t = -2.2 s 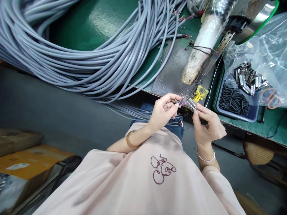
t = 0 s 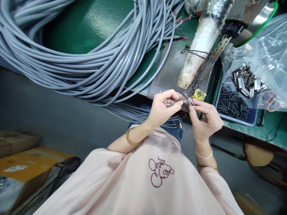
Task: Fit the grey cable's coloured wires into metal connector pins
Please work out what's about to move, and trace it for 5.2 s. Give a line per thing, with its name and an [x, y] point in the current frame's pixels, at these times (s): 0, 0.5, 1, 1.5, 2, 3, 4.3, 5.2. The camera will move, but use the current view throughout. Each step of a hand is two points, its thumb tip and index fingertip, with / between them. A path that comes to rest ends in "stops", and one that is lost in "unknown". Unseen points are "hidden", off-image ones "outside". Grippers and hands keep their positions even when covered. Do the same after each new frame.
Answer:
metal multi-pin connector: [189, 99] [190, 99] [189, 100] [188, 100] [188, 110] [189, 99] [186, 116] [187, 108]
grey cable with coloured wires: [177, 101] [178, 100] [177, 102] [177, 101] [177, 108] [177, 101] [178, 112] [178, 109]
thin solder wire: hidden hidden hidden hidden [216, 83] hidden [218, 94] [217, 88]
left hand: [185, 103]/[179, 104] [185, 102]/[180, 103] [185, 103]/[180, 106] [186, 104]/[180, 106] [186, 112]/[177, 112] [184, 102]/[181, 104] [184, 118]/[186, 113] [187, 113]/[179, 112]
right hand: [189, 107]/[191, 108] [190, 106]/[192, 107] [190, 108]/[192, 109] [192, 107]/[194, 108] [205, 112]/[209, 116] [190, 105]/[192, 108] [214, 119]/[215, 112] [221, 124]/[232, 117]

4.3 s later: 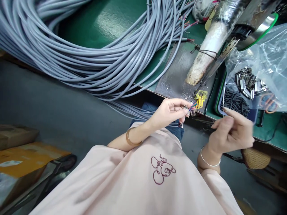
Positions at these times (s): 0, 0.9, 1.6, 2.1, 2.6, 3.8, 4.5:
metal multi-pin connector: [193, 111] [194, 104] [194, 97] [195, 95] [195, 98] [191, 109] [193, 105]
grey cable with coloured wires: [185, 108] [185, 105] [183, 100] [184, 98] [184, 100] [183, 108] [183, 109]
thin solder wire: [224, 91] [223, 86] hidden hidden hidden [216, 88] [219, 88]
left hand: [191, 113]/[192, 109] [194, 108]/[186, 108] [191, 101]/[185, 102] [191, 99]/[186, 100] [191, 101]/[186, 102] [192, 111]/[191, 106] [192, 109]/[188, 109]
right hand: [220, 114]/[221, 107] [226, 119]/[237, 112] [195, 107]/[197, 108] [196, 103]/[198, 104] [195, 107]/[197, 109] [194, 114]/[192, 104] [214, 113]/[214, 112]

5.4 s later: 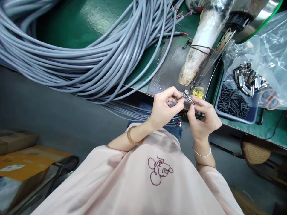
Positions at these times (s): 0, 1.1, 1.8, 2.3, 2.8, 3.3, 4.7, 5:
metal multi-pin connector: [188, 97] [191, 102] [189, 112] [188, 114] [185, 118] [186, 106] [187, 97] [188, 95]
grey cable with coloured wires: [177, 100] [179, 105] [179, 111] [180, 111] [179, 111] [178, 109] [177, 101] [177, 99]
thin solder wire: hidden [211, 81] [213, 87] [213, 88] [213, 87] [213, 87] hidden hidden
left hand: [184, 101]/[179, 103] [187, 108]/[184, 107] [185, 116]/[185, 112] [183, 116]/[185, 114] [183, 117]/[182, 116] [186, 110]/[183, 110] [185, 102]/[178, 103] [185, 98]/[179, 100]
right hand: [190, 106]/[191, 109] [192, 110]/[194, 113] [194, 118]/[192, 108] [192, 117]/[190, 108] [195, 116]/[190, 111] [192, 118]/[190, 112] [190, 108]/[191, 110] [191, 104]/[192, 107]

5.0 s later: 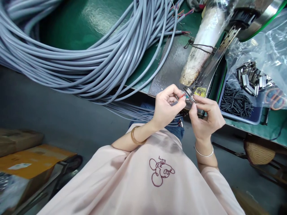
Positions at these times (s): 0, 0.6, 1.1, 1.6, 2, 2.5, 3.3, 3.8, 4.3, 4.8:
metal multi-pin connector: [190, 95] [189, 97] [190, 94] [191, 94] [190, 98] [193, 108] [187, 106] [188, 104] [189, 104] [186, 105]
grey cable with coloured wires: [179, 99] [178, 100] [179, 99] [178, 99] [178, 102] [182, 114] [179, 111] stops
thin solder wire: hidden hidden hidden hidden hidden [221, 88] [219, 89] [216, 88] [213, 87] [211, 86]
left hand: [187, 99]/[180, 100] [186, 101]/[180, 102] [186, 100]/[183, 102] [188, 99]/[183, 101] [185, 104]/[182, 105] [182, 121]/[191, 112] [187, 113]/[183, 112] [189, 113]/[189, 109] [190, 114]/[189, 111] [187, 111]/[183, 111]
right hand: [193, 105]/[194, 108] [192, 106]/[194, 110] [193, 103]/[193, 106] [193, 103]/[193, 104] [191, 107]/[193, 111] [210, 115]/[213, 110] [233, 123]/[233, 119] [190, 117]/[192, 118] [192, 118]/[194, 119] [197, 113]/[199, 115]

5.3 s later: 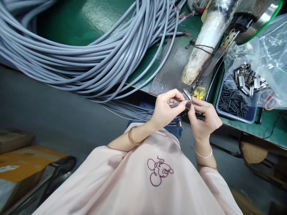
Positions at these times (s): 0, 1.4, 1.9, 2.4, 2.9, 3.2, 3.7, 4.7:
grey cable with coloured wires: [177, 103] [178, 103] [178, 100] [180, 97] [178, 99] stops
left hand: [187, 102]/[182, 104] [187, 105]/[180, 104] [187, 101]/[181, 101] [187, 98]/[181, 98] [186, 99]/[181, 99] [187, 99]/[182, 100] [187, 98]/[183, 99] [184, 103]/[181, 103]
right hand: [191, 106]/[192, 108] [229, 118]/[241, 114] [192, 106]/[194, 107] [193, 103]/[195, 104] [190, 105]/[194, 109] [193, 105]/[195, 108] [192, 102]/[193, 103] [218, 113]/[237, 109]

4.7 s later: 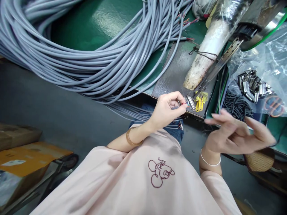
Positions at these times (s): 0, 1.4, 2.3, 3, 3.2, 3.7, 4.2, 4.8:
metal multi-pin connector: [191, 102] [191, 101] [199, 120] [189, 108] [191, 109] [190, 101] [191, 97] [191, 98]
grey cable with coloured wires: [179, 105] [179, 105] [184, 121] [179, 114] [181, 114] [179, 105] stops
thin solder wire: hidden hidden [215, 91] [221, 94] [214, 88] [216, 84] hidden hidden
left hand: [186, 107]/[183, 108] [186, 106]/[184, 106] [191, 126]/[191, 125] [186, 111]/[183, 109] [189, 113]/[184, 112] [187, 103]/[183, 106] [188, 100]/[185, 103] [188, 101]/[186, 104]
right hand: [220, 120]/[240, 117] [193, 111]/[195, 114] [202, 115]/[206, 118] [218, 118]/[225, 117] [195, 117]/[198, 119] [193, 112]/[195, 116] [194, 109]/[196, 112] [194, 109]/[197, 112]

